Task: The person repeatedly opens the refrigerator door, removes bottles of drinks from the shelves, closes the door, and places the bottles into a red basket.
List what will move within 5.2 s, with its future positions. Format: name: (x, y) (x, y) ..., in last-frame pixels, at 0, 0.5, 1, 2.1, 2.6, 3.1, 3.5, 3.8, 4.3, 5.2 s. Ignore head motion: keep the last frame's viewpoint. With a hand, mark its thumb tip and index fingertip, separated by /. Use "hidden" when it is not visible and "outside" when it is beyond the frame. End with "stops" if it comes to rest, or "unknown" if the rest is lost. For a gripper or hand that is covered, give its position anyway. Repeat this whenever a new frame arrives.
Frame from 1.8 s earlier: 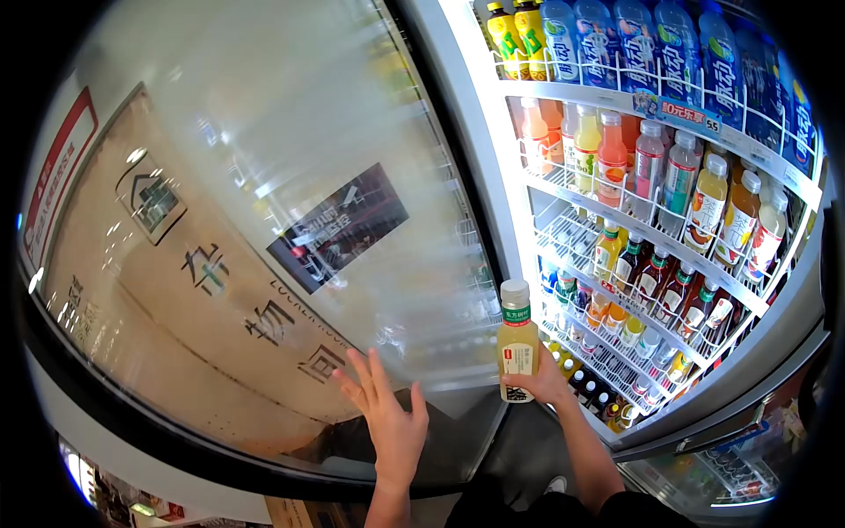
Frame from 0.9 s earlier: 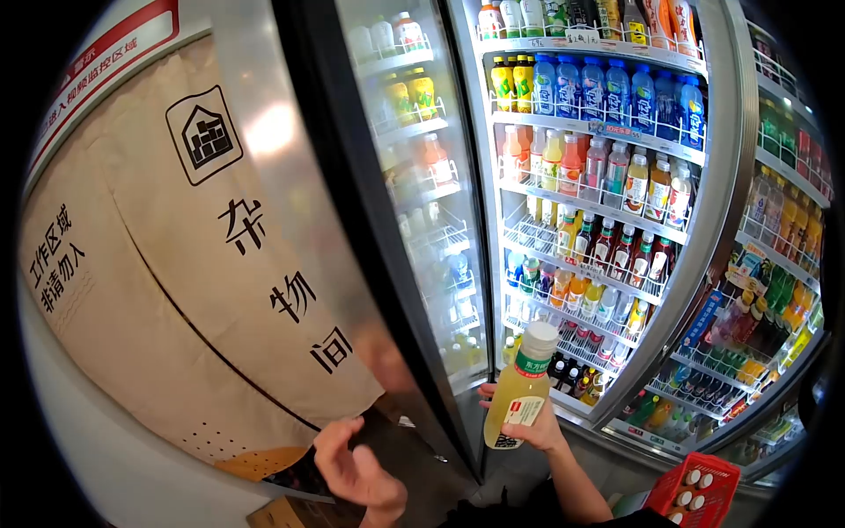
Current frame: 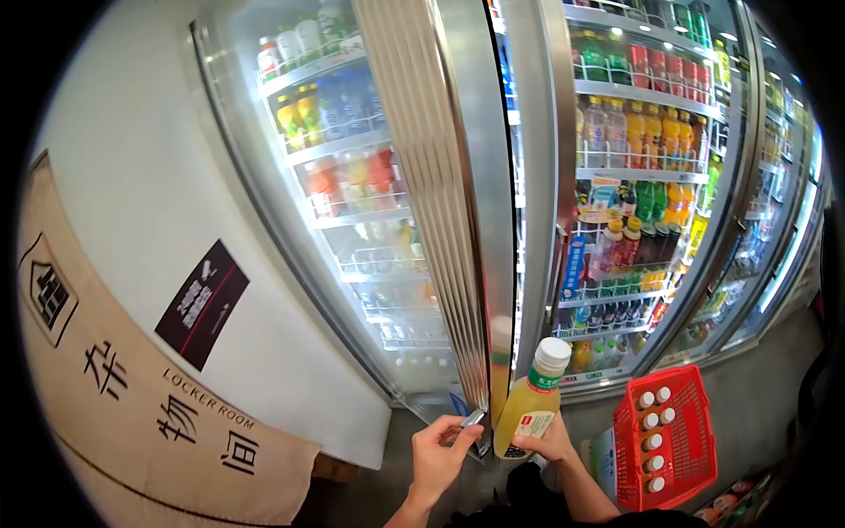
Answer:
glass refrigerator door: (376, 218) (480, 166) (497, 145) (631, 238) (631, 238) (631, 238) (631, 238) (631, 238) (631, 238) (489, 200)
yellow tea bottle with white cap: (532, 401) (580, 328) (578, 300) (694, 390) (668, 439) (653, 445) (664, 434) stops
left hand: (475, 425)/(474, 424) (536, 323)/(535, 326) (539, 261)/(538, 268) (693, 382)/(705, 372) (673, 433)/(682, 424) (662, 439)/(670, 433) (673, 422)/(683, 413) (650, 363)/(652, 356) (542, 289)/(531, 272) (550, 285)/(541, 295)
right hand: (511, 441)/(517, 398) (560, 356)/(566, 323) (563, 317)/(575, 294) (664, 408)/(688, 401) (643, 453)/(659, 444) (638, 465)/(642, 446) (664, 456)/(671, 439) (688, 376)/(690, 367) (555, 260)/(560, 256) (548, 250)/(553, 262)

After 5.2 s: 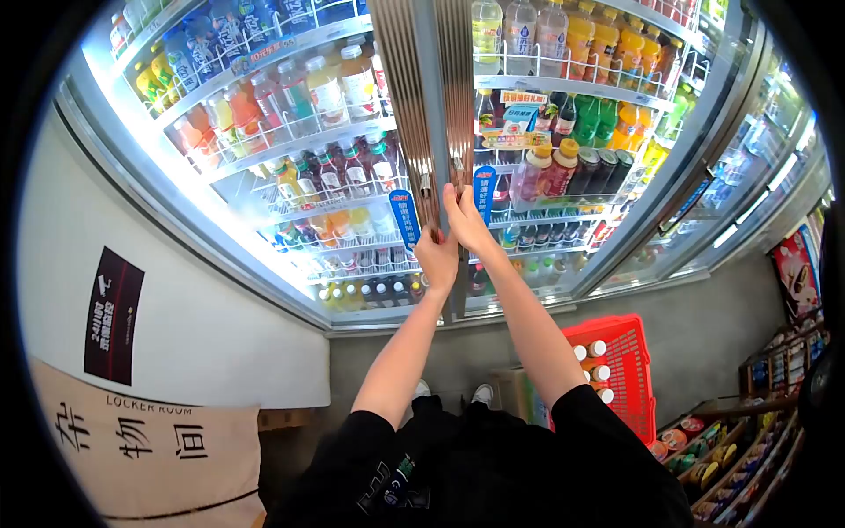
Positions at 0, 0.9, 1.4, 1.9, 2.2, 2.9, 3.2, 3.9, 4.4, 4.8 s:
glass refrigerator door: (297, 165) (214, 437) outside (145, 504) (130, 398) (119, 278) stops
left hand: (452, 225)/(441, 239) (400, 392)/(390, 404) (314, 485)/(287, 482) (273, 476)/(253, 472) (243, 375)/(206, 369) (257, 255)/(237, 250) (281, 199)/(267, 183) (289, 170)/(275, 158) (283, 176)/(273, 160) (270, 185)/(260, 172)
right hand: (444, 185)/(454, 197) (384, 342)/(366, 338) (316, 442)/(316, 432) (303, 461)/(291, 457) (293, 397)/(294, 393) (281, 269)/(286, 263) (292, 240)/(299, 229) (295, 232)/(294, 215) (290, 240)/(291, 235) (304, 231)/(307, 220)

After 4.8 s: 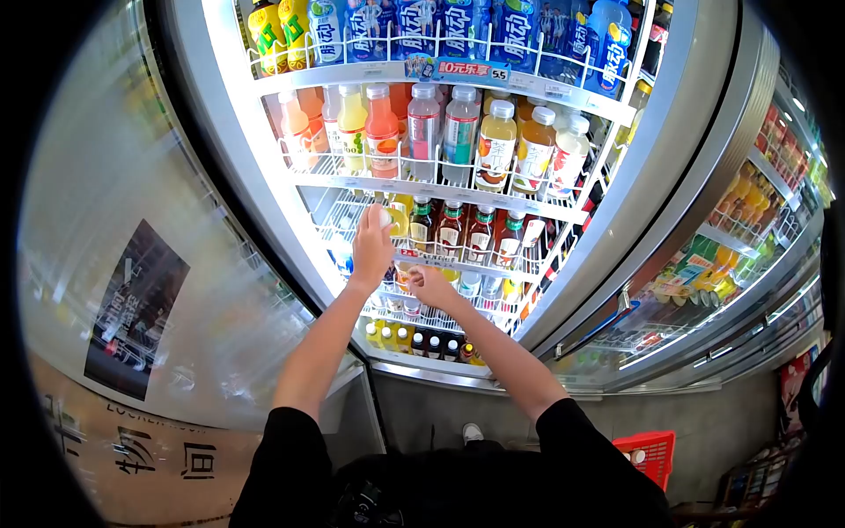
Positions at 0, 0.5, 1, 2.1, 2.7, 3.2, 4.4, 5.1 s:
glass refrigerator door: (172, 323) (172, 323) (174, 370) (167, 465) (368, 314) (397, 202) (436, 198) (436, 198)
yellow tea bottle with white cap: (393, 220) (395, 313) (386, 327) (433, 476) (531, 471) (616, 409) (617, 449) (663, 520)
left hand: (389, 226)/(381, 206) (391, 279)/(376, 254) (319, 413)/(275, 403) outside outside (539, 444)/(533, 443) (640, 422)/(655, 406) (667, 519)/(684, 512)
right hand: (406, 286)/(408, 272) (394, 358)/(388, 307) (390, 346)/(375, 343) (441, 486)/(401, 473) (538, 479)/(507, 457) (610, 440)/(590, 394) (589, 465)/(611, 447) (631, 522)/(656, 516)

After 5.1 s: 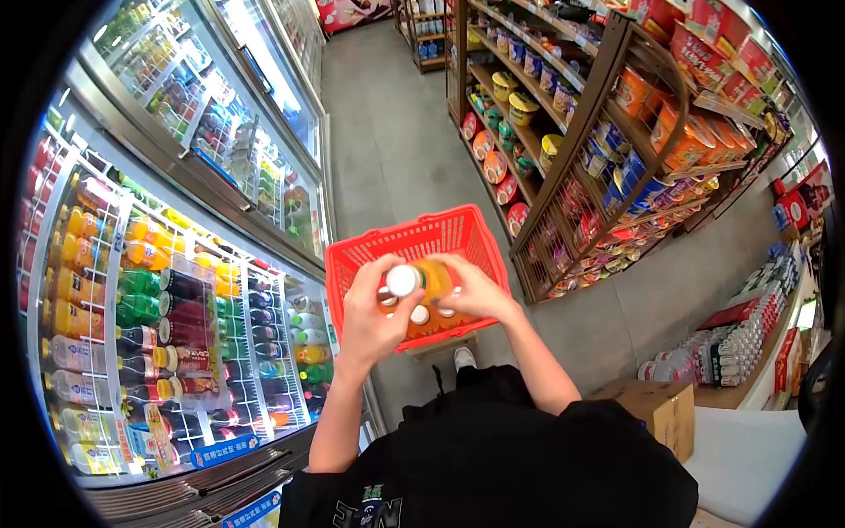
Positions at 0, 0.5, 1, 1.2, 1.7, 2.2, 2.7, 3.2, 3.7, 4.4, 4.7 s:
glass refrigerator door: (251, 515) (251, 515) (251, 515) (251, 515) (251, 515) (251, 515) outside outside outside outside outside
yellow tea bottle with white cap: (425, 280) (440, 276) (441, 288) (441, 289) (441, 289) (441, 289) (441, 289) (441, 289) hidden hidden hidden
left hand: (417, 291)/(402, 262) (441, 277)/(435, 256) (443, 288)/(438, 271) (400, 290)/(395, 276) (272, 487)/(267, 487) (273, 488)/(251, 487) (261, 465)/(264, 480) (258, 466)/(265, 486) (278, 481)/(290, 491) (386, 515)/(392, 520) outside
right hand: (441, 303)/(430, 257) (439, 255)/(439, 269) (437, 260)/(432, 277) (419, 236)/(427, 246) (248, 441)/(242, 439) (218, 465)/(224, 470) (221, 469)/(238, 473) (217, 480)/(237, 485) (225, 481)/(235, 478) (315, 510)/(328, 518) outside

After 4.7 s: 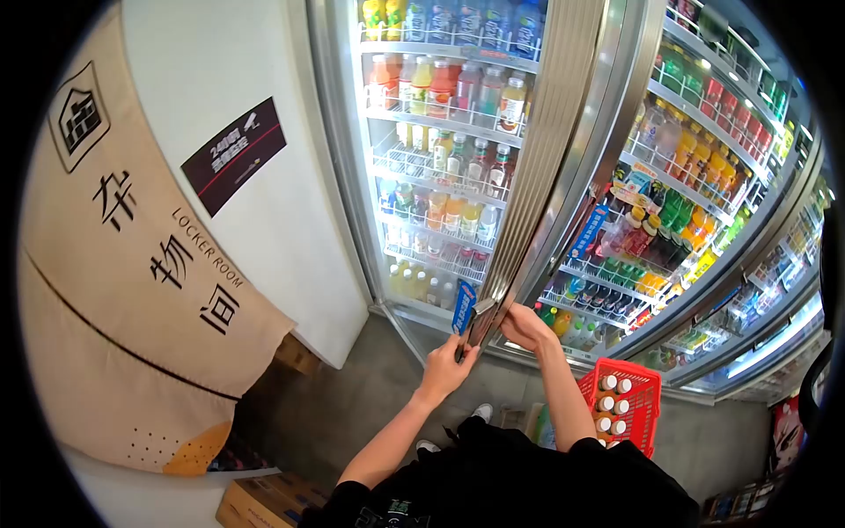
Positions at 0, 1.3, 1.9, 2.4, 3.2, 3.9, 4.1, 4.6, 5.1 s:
glass refrigerator door: (456, 165) (236, 225) (307, 158) (307, 158) (307, 158) (307, 158) (307, 158) (278, 165) (243, 196)
yellow tea bottle with white cap: hidden (442, 146) (442, 146) (442, 146) (443, 150) (426, 165) (432, 173) (440, 176) (420, 191)
left hand: (476, 348)/(464, 348) (310, 289)/(280, 268) (332, 232)/(311, 214) (415, 181)/(409, 173) (440, 146)/(439, 131) (417, 161)/(411, 146) (424, 161)/(416, 142) (375, 191)/(349, 162) (342, 253)/(316, 222)
right hand: (497, 300)/(483, 303) (327, 337)/(306, 312) (350, 269)/(338, 262) (446, 204)/(446, 200) (449, 207)/(453, 198) (430, 194)/(444, 159) (431, 201)/(441, 168) (442, 191)/(439, 173) (429, 209)/(418, 193)

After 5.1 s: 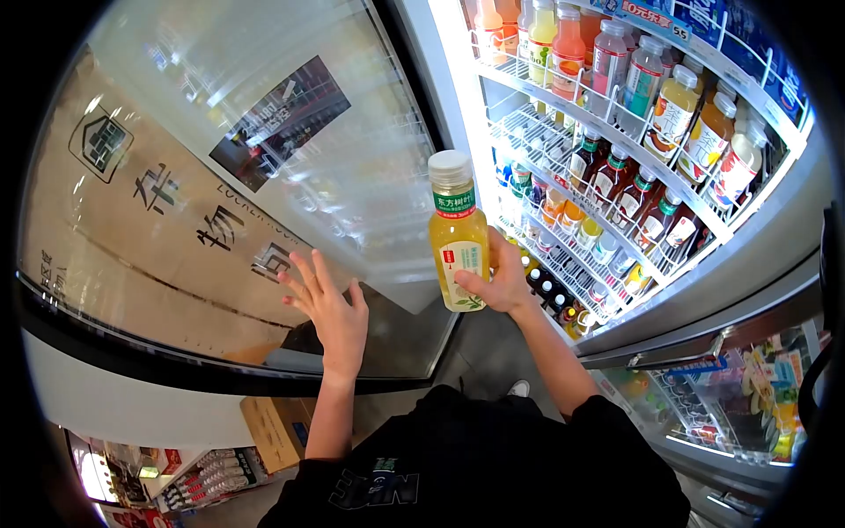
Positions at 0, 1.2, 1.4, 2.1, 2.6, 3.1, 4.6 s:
glass refrigerator door: (257, 198) (329, 308) (396, 344) (592, 260) (669, 152) (708, 178) hidden
yellow tea bottle with white cap: (459, 238) (411, 474) (443, 501) (625, 482) (683, 452) (674, 462) outside
left hand: (348, 285)/(312, 254) (317, 421)/(316, 402) (358, 436)/(365, 422) (533, 429)/(544, 423) (632, 368)/(626, 368) (674, 393)/(671, 388) outside
right hand: (454, 276)/(460, 235) (366, 493)/(408, 466) (391, 516)/(442, 495) (598, 512)/(622, 468) (678, 479)/(687, 429) (667, 469)/(679, 449) outside

